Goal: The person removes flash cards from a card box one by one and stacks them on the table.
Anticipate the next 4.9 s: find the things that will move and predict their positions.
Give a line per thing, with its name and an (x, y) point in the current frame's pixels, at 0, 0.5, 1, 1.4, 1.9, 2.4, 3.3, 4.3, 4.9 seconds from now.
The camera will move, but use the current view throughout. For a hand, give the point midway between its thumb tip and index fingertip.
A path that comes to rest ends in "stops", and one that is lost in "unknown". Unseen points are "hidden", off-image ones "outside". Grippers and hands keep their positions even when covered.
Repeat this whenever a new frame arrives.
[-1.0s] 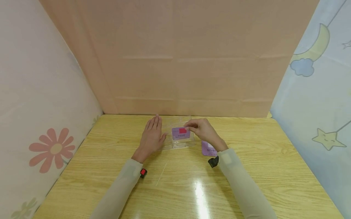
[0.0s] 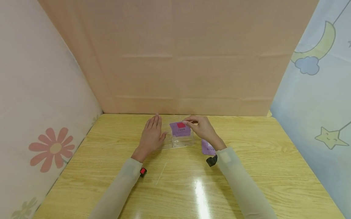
purple "rose" flash card with pink square: (179, 127) (179, 125) (181, 126) (184, 128) (191, 131) (200, 134) (208, 137) (211, 144) (210, 145)
right hand: (185, 124) (185, 123) (188, 123) (191, 124) (199, 126) (208, 128) (218, 131) (220, 138) (219, 138)

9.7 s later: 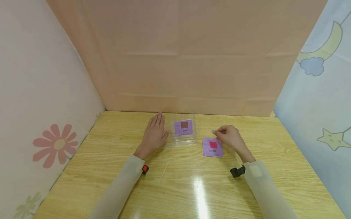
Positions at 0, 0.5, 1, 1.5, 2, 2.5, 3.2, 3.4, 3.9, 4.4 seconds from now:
right hand: (218, 134) (216, 131) (211, 129) (208, 127) (205, 125) (200, 124) (194, 125) (193, 126) (190, 127) (188, 127)

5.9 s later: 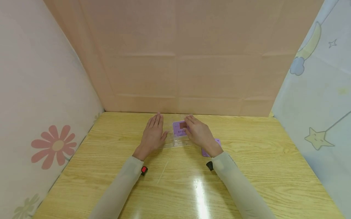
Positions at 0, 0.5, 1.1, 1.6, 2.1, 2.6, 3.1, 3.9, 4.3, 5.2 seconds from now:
purple "brown" flash card with brown square: (181, 128) (182, 129) (182, 129) (182, 130) (182, 131) (182, 129) (184, 125) (187, 127) (190, 128) (199, 131)
right hand: (187, 125) (189, 125) (188, 126) (189, 126) (189, 128) (189, 126) (190, 121) (194, 121) (197, 122) (208, 125)

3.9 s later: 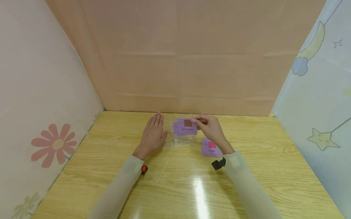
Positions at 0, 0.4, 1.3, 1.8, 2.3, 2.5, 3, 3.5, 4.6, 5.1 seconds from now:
purple "brown" flash card with brown square: (187, 127) (190, 128) (199, 131) (205, 134) (208, 137) (209, 140) (210, 144) (212, 146) stops
right hand: (194, 121) (197, 121) (208, 125) (215, 128) (219, 131) (219, 134) (220, 137) (221, 139) (221, 143) (221, 143)

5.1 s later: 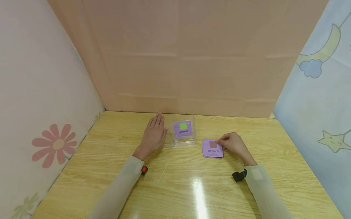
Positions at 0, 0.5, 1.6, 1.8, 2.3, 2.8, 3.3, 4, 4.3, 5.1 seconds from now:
right hand: (222, 144) (222, 144) (223, 145) (223, 144) (221, 141) (217, 139) (212, 136) (207, 132) (205, 130) (196, 124)

